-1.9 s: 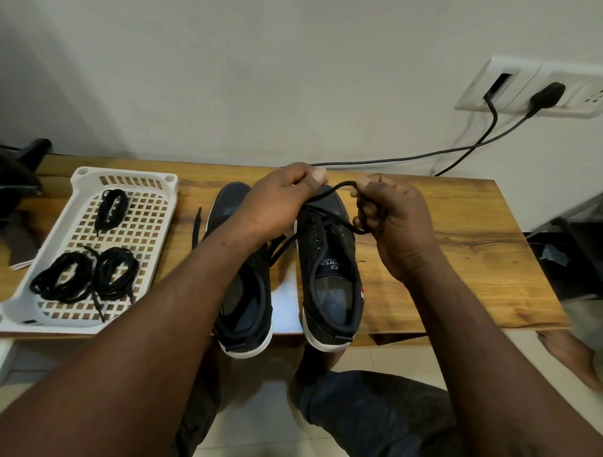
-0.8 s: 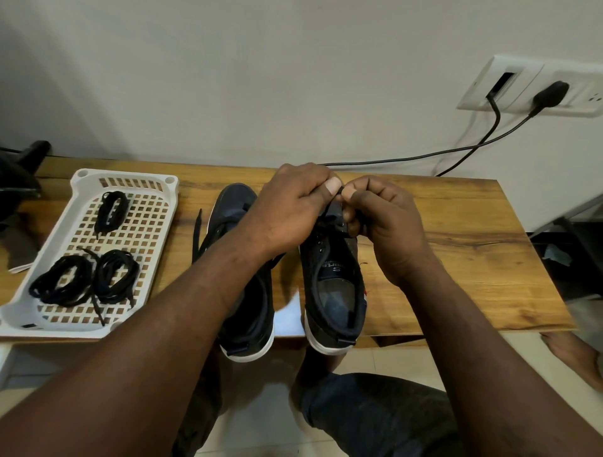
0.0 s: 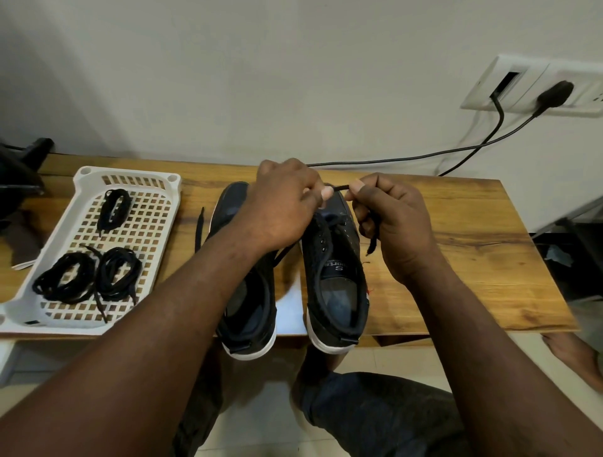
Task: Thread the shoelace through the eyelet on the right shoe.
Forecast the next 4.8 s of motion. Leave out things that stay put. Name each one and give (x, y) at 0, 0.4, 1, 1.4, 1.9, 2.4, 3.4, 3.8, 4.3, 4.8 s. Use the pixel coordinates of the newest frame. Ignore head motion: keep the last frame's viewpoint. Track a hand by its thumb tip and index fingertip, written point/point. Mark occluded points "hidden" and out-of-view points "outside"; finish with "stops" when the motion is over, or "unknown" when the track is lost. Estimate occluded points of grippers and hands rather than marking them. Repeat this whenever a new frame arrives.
black shoelace: (337, 196) (339, 205) (339, 208) (340, 211) (341, 228) (351, 230) (360, 229) (346, 227) (356, 231) (358, 234)
left hand: (316, 184)/(313, 195) (337, 192)/(337, 199) (333, 193)/(337, 203) (337, 194)/(339, 206) (333, 219)/(333, 229) (337, 220)/(339, 229) (336, 222)/(339, 234) (334, 223)/(338, 236) (337, 220)/(333, 232) (334, 217)/(334, 230)
right hand: (358, 186)/(351, 202) (351, 192)/(345, 208) (350, 203)/(343, 200) (351, 201)/(356, 196) (344, 235)/(347, 234) (365, 234)/(353, 235) (389, 232)/(385, 237) (353, 223)/(351, 227) (377, 242)/(382, 230) (377, 241)/(378, 229)

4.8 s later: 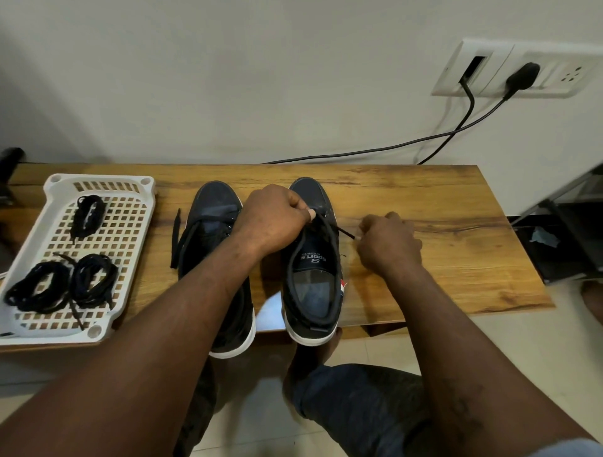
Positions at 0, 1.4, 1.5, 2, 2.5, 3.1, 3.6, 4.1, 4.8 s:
black sneaker with white sole: (312, 262) (296, 258) stops
black shoelace: (334, 226) (314, 214) (313, 214) (322, 209) (318, 209) (324, 207) (303, 209) (306, 210) (316, 210)
left hand: (308, 211)/(308, 224) (293, 173)/(304, 172) (293, 173)/(305, 170) (293, 168)/(301, 164) (293, 165)/(299, 160) (298, 173)/(304, 165) (300, 177)/(305, 164) (298, 188)/(302, 178) (297, 203)/(303, 190)
right hand: (354, 233)/(356, 220) (339, 232)/(338, 226) (333, 226)/(330, 216) (350, 218)/(347, 220) (341, 221)/(338, 214) (346, 218)/(344, 212) (330, 228)/(330, 232) (334, 229)/(330, 230) (345, 226)/(346, 228)

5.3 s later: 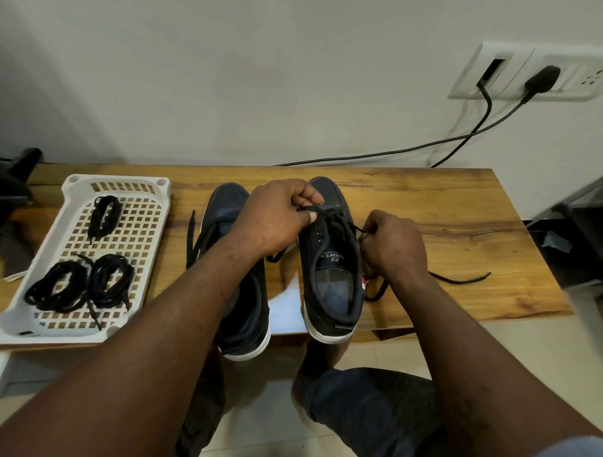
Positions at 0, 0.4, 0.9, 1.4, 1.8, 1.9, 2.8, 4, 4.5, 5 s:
black sneaker with white sole: (331, 260) (331, 260) (331, 260) (331, 260) (337, 261) (338, 260) (332, 264) (336, 268) (335, 270) (338, 272)
black shoelace: (334, 214) (334, 213) (334, 215) (342, 218) (341, 215) (341, 216) (334, 218) (355, 234) (341, 223) (339, 224)
left hand: (312, 213)/(322, 200) (314, 210)/(326, 198) (309, 218)/(307, 218) (298, 220)/(298, 221) (322, 211)/(309, 223) (321, 211)/(309, 223) (308, 220)/(295, 228) (348, 268)/(347, 247) (340, 268)/(329, 264) (333, 226)/(329, 219)
right hand: (364, 231)/(364, 231) (361, 224)/(360, 225) (359, 221)/(356, 219) (381, 239)/(382, 242) (353, 206)/(359, 225) (350, 212)/(356, 232) (350, 210)/(360, 224) (356, 214)/(361, 225) (351, 223)/(362, 231) (359, 221)/(362, 223)

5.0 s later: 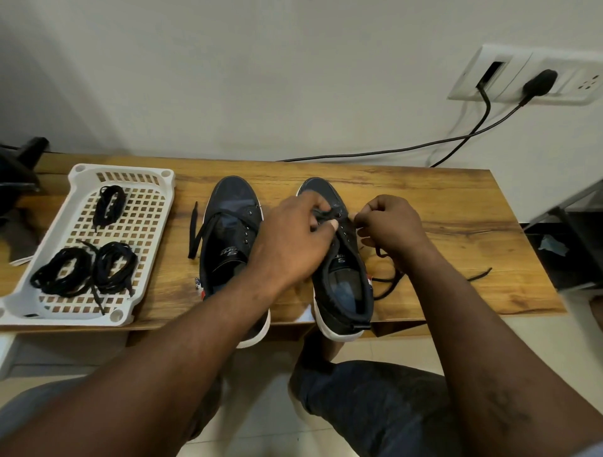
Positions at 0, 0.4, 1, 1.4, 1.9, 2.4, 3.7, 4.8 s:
black sneaker with white sole: (337, 260) (335, 259) (320, 256) stops
black shoelace: (339, 218) (338, 218) (333, 217) (337, 206) (339, 182) (343, 159) (330, 174) (340, 200)
left hand: (334, 218)/(330, 211) (319, 220)/(303, 233) (293, 208)/(288, 211) (301, 191)/(301, 194) (329, 167)/(338, 173) (309, 180)/(315, 172) (299, 180)/(301, 185) (336, 215)/(315, 218)
right hand: (358, 216)/(361, 218) (358, 222)/(359, 225) (355, 226)/(353, 228) (361, 187)/(353, 176) (357, 168)/(358, 159) (379, 156)/(382, 150) (366, 167)/(366, 161) (366, 174)/(357, 156)

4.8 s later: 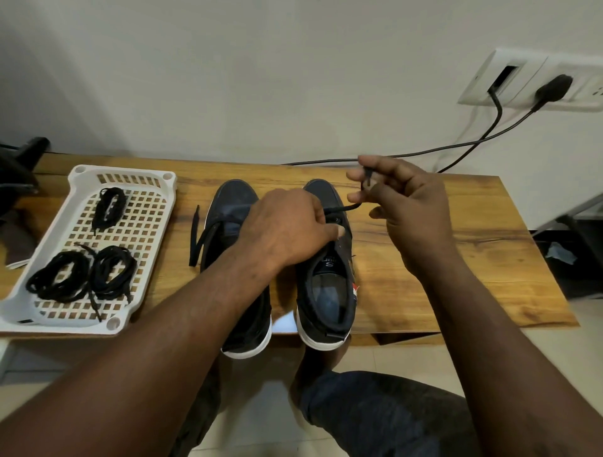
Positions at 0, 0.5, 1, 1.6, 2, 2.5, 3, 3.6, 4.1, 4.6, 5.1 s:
black shoelace: (347, 207) (333, 212) (323, 220) (321, 223) (321, 222) (309, 218) (325, 220) (324, 215) (329, 218) (326, 219) (323, 219)
left hand: (342, 223)/(320, 225) (336, 255)/(317, 237) (300, 225)/(310, 233) (303, 234)/(313, 229) (305, 223)/(316, 223) (267, 218)/(267, 220) (308, 223)/(305, 222) (301, 228)/(298, 230) (311, 231)/(308, 238) (311, 235)/(307, 241) (323, 228)/(314, 220)
right hand: (375, 180)/(365, 162) (344, 201)/(343, 198) (333, 219)/(334, 227) (330, 223)/(332, 233) (329, 220)/(328, 229) (328, 236)/(333, 223) (322, 242)/(334, 218) (320, 237)/(343, 211) (324, 236)/(345, 212) (334, 222)/(346, 220) (332, 220)/(336, 228)

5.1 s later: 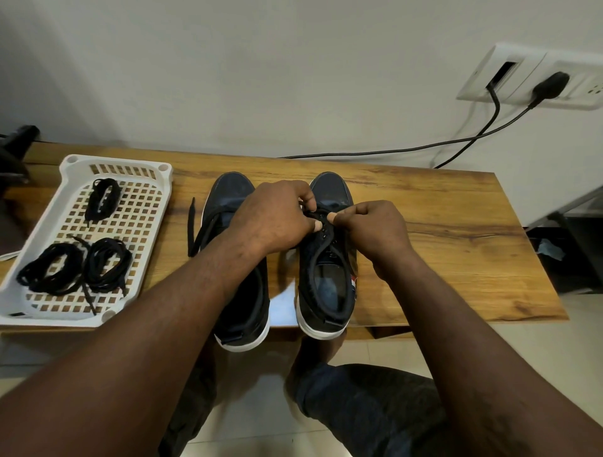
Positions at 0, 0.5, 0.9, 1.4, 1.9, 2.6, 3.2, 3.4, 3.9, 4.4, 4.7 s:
black shoelace: (322, 213) (340, 192) (363, 167) (359, 168) (346, 184) (335, 196) (334, 194) (333, 193) (327, 193) (320, 196) (321, 205)
left hand: (322, 222)/(313, 213) (329, 229)/(311, 213) (327, 228)/(304, 238) (317, 215)/(317, 216) (315, 223)/(317, 222) (302, 223)/(306, 212) (294, 201)/(299, 197) (296, 187)/(300, 193) (303, 205)/(300, 199) (275, 207)/(275, 205) (313, 214)/(307, 212)
right hand: (331, 214)/(334, 222) (362, 194)/(351, 199) (403, 167)/(400, 165) (388, 160)/(384, 161) (385, 171)/(375, 162) (355, 192)/(366, 172) (367, 199)/(377, 188) (362, 198)/(374, 185) (352, 219)/(346, 206) (344, 209)/(351, 212) (334, 192)/(345, 206)

